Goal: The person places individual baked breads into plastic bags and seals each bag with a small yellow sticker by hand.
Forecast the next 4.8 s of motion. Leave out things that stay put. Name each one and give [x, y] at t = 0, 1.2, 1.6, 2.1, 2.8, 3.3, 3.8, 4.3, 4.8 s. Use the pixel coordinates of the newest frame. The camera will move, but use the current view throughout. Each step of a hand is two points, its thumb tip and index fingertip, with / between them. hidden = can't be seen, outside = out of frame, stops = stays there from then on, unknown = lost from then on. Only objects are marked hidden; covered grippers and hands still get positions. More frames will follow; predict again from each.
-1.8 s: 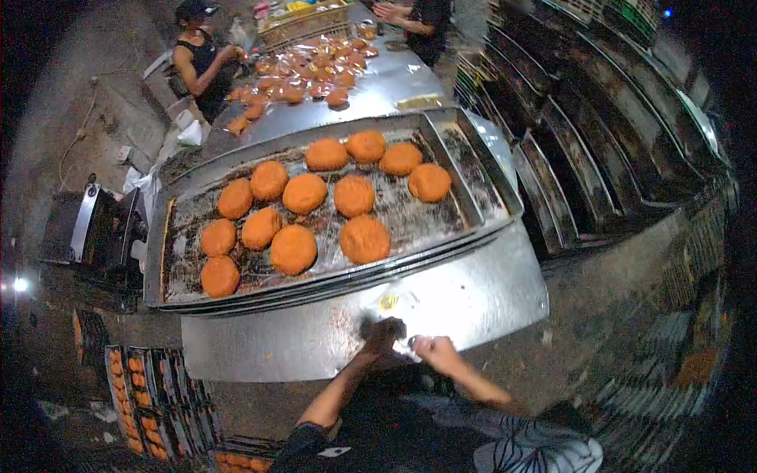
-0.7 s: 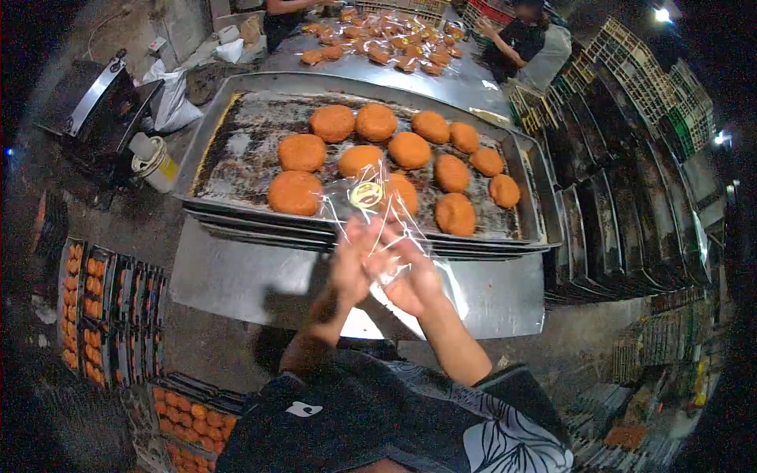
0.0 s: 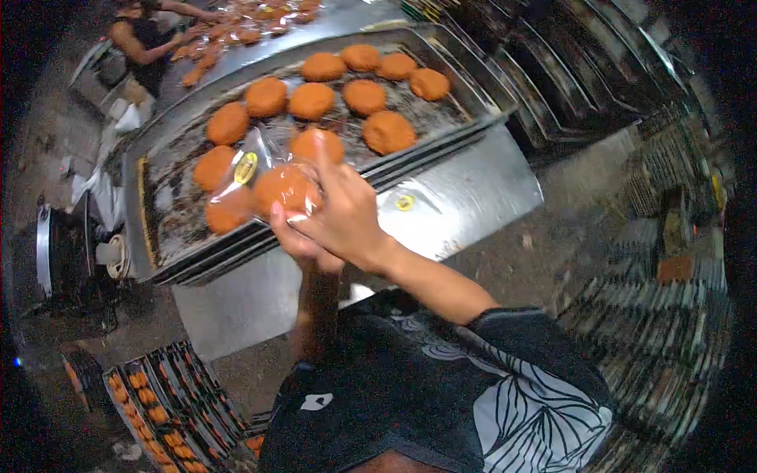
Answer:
round golden bun: [316, 148] [316, 148] [316, 148] [284, 170] [346, 142] [361, 145] hidden hidden hidden
clear bag with yellow sticker: [409, 216] [426, 200] [280, 188] [211, 183] [338, 117] [405, 125] hidden hidden hidden
left hand: [272, 205]/[288, 178] [457, 218]/[456, 211] [264, 200]/[260, 187] [242, 195]/[221, 179] [332, 157]/[338, 134] [423, 198]/[418, 187] [433, 247]/[433, 232] [444, 238]/[441, 235] [445, 213]/[448, 207]
right hand: [293, 218]/[316, 137] [451, 215]/[441, 215] [343, 184]/[314, 165] [309, 201]/[304, 120] [360, 173]/[422, 97] [415, 145]/[415, 132] [449, 249]/[441, 247] [449, 252]/[452, 249] [447, 204]/[435, 207]

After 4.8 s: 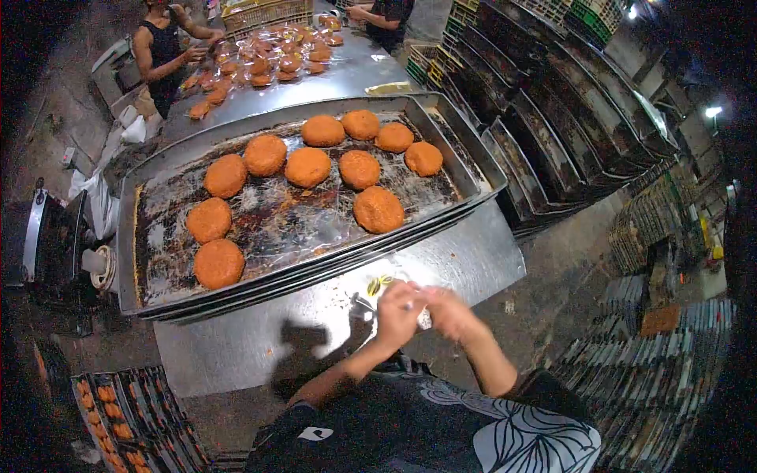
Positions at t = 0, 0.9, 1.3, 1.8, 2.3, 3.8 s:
round golden bun: [360, 169] [303, 251] [349, 248] hidden hidden hidden
round golden bun: [360, 124] [360, 124] [360, 124] [360, 124] [360, 124] [336, 257]
clear bag with yellow sticker: [393, 297] [268, 243] [365, 246] hidden hidden hidden
clear bag with yellow sticker: hidden hidden hidden [405, 298] [426, 270] [344, 221]
left hand: [425, 298]/[428, 293] [273, 248]/[273, 212] [389, 278]/[381, 265] [409, 305]/[406, 306] [455, 296]/[455, 291] [343, 241]/[353, 217]
right hand: [429, 287]/[417, 288] [326, 299]/[335, 224] [398, 277]/[406, 243] [425, 322]/[416, 309] [462, 257]/[445, 258] [375, 283]/[406, 229]

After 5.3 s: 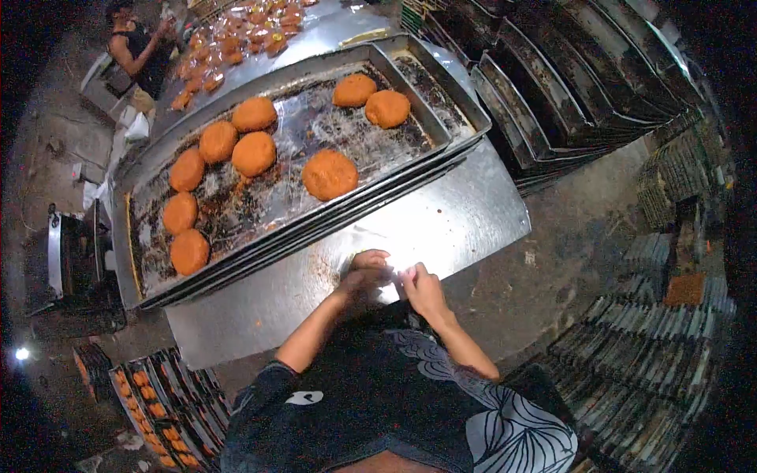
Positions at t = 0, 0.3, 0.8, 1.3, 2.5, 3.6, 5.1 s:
round golden bun: [330, 175] [330, 175] [318, 169] [264, 253] hidden hidden hidden
round golden bun: [354, 91] [354, 91] [354, 91] [354, 91] [354, 91] [282, 137] hidden
clear bag with yellow sticker: [386, 260] [358, 263] [189, 257] [213, 237] hidden hidden hidden
clear bag with yellow sticker: hidden hidden hidden hidden [389, 242] [172, 249] hidden
left hand: [388, 264]/[386, 263] [390, 266]/[390, 264] [173, 259]/[180, 244] [229, 239]/[209, 213] [400, 259]/[399, 258] [159, 257]/[159, 240] [382, 280]/[384, 272]
right hand: [405, 274]/[411, 274] [390, 256]/[376, 251] [309, 191]/[323, 159] [273, 271]/[248, 229] [406, 280]/[406, 277] [283, 157]/[278, 127] [390, 283]/[393, 277]

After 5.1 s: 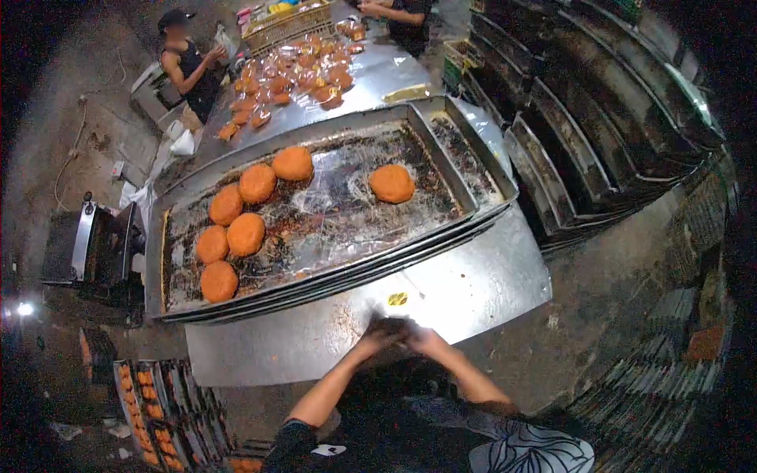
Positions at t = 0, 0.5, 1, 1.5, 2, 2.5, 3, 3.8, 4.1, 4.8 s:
round golden bun: [392, 183] [392, 183] [392, 183] [279, 272] [366, 257] hidden hidden hidden hidden hidden
round golden bun: [246, 234] [246, 234] [246, 234] [246, 234] [246, 234] [246, 234] [246, 234] [239, 285] [273, 269] hidden
clear bag with yellow sticker: [397, 312] [371, 278] [226, 281] [204, 294] [338, 280] hidden hidden hidden hidden hidden
clear bag with yellow sticker: hidden hidden hidden hidden hidden [386, 316] [335, 297] [185, 283] [248, 277] hidden
left hand: [398, 337]/[401, 330] [362, 308]/[353, 287] [213, 281]/[224, 268] [207, 306]/[205, 276] [382, 328]/[386, 320] [391, 336]/[396, 334] [355, 331]/[352, 321] [191, 301]/[198, 275] [255, 290]/[285, 269] [392, 330]/[391, 327]
right hand: [405, 341]/[409, 336] [397, 270]/[378, 253] [317, 252]/[331, 211] [261, 328]/[240, 283] [356, 248]/[362, 242] [403, 346]/[398, 338] [364, 286]/[348, 277] [231, 319]/[209, 280] [274, 325]/[297, 273] [397, 350]/[399, 340]

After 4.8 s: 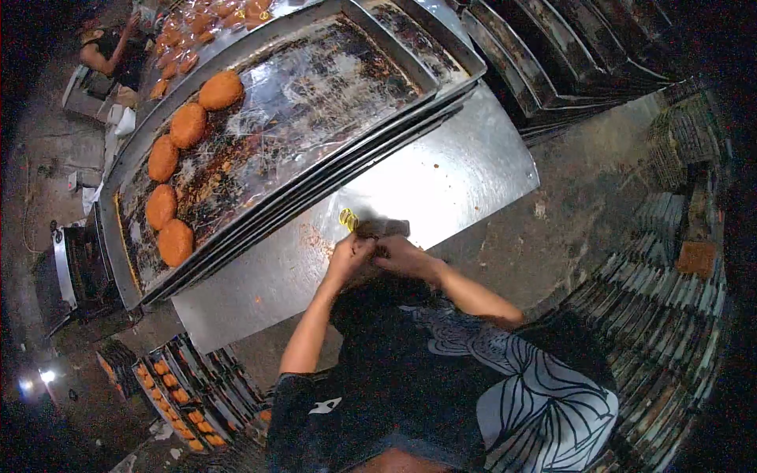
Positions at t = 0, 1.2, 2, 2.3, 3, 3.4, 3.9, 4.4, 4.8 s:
round golden bun: [175, 242] [181, 218] [285, 39] [262, 11] hidden hidden hidden hidden hidden
round golden bun: [161, 206] [161, 206] [161, 206] [161, 206] [161, 206] [156, 200] [166, 283] [308, 219] hidden
clear bag with yellow sticker: [358, 228] [149, 299] [289, 35] [261, 10] hidden hidden hidden hidden hidden
clear bag with yellow sticker: hidden hidden [353, 240] [355, 234] [214, 206] [135, 329] [127, 286] [294, 223] hidden
left hand: [364, 241]/[364, 238] [128, 327]/[125, 306] [386, 248]/[377, 244] [364, 243]/[365, 238] [250, 256]/[238, 239] [130, 327]/[127, 315] [145, 291]/[147, 248] [376, 266]/[371, 243] [399, 240]/[399, 238]
right hand: [375, 262]/[375, 250] [165, 260]/[143, 228] [211, 106]/[210, 74] [384, 264]/[382, 258] [250, 213]/[230, 203] [154, 214]/[151, 186] [186, 309]/[142, 269] [338, 201]/[337, 191] [389, 229]/[388, 216]

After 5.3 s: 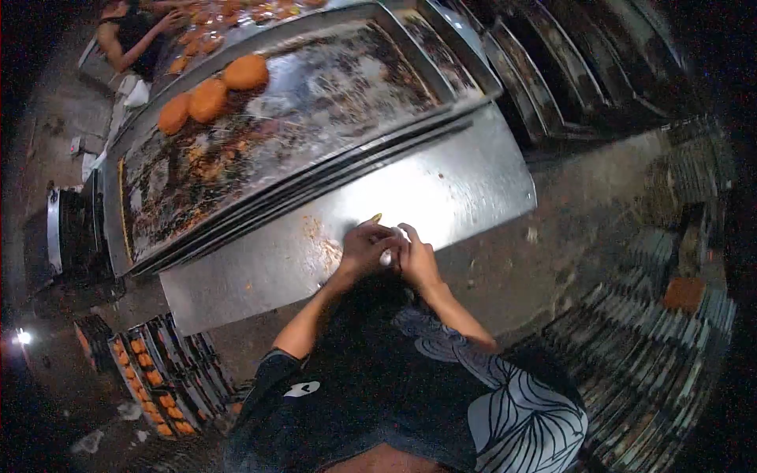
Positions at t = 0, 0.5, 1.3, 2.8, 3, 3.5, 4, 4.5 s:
round golden bun: [246, 72] [246, 72] [246, 152] hidden hidden hidden hidden hidden
clear bag with yellow sticker: [381, 235] [154, 225] [186, 132] hidden hidden hidden hidden hidden
stack of clear bags with yellow stickers: hidden hidden hidden [463, 46] [465, 46] [561, 126] [407, 224] [407, 216]
left hand: [396, 245]/[394, 235] [142, 228]/[142, 218] [209, 155]/[230, 130] [378, 156]/[375, 154] [366, 161]/[365, 157] [443, 168]/[424, 137] [396, 231]/[397, 215] [407, 244]/[409, 241]
right hand: [401, 242]/[403, 231] [201, 144]/[201, 114] [231, 189]/[259, 101] [473, 61]/[468, 67] [467, 53]/[461, 58] [567, 132]/[561, 126] [430, 246]/[435, 229] [423, 269]/[423, 261]

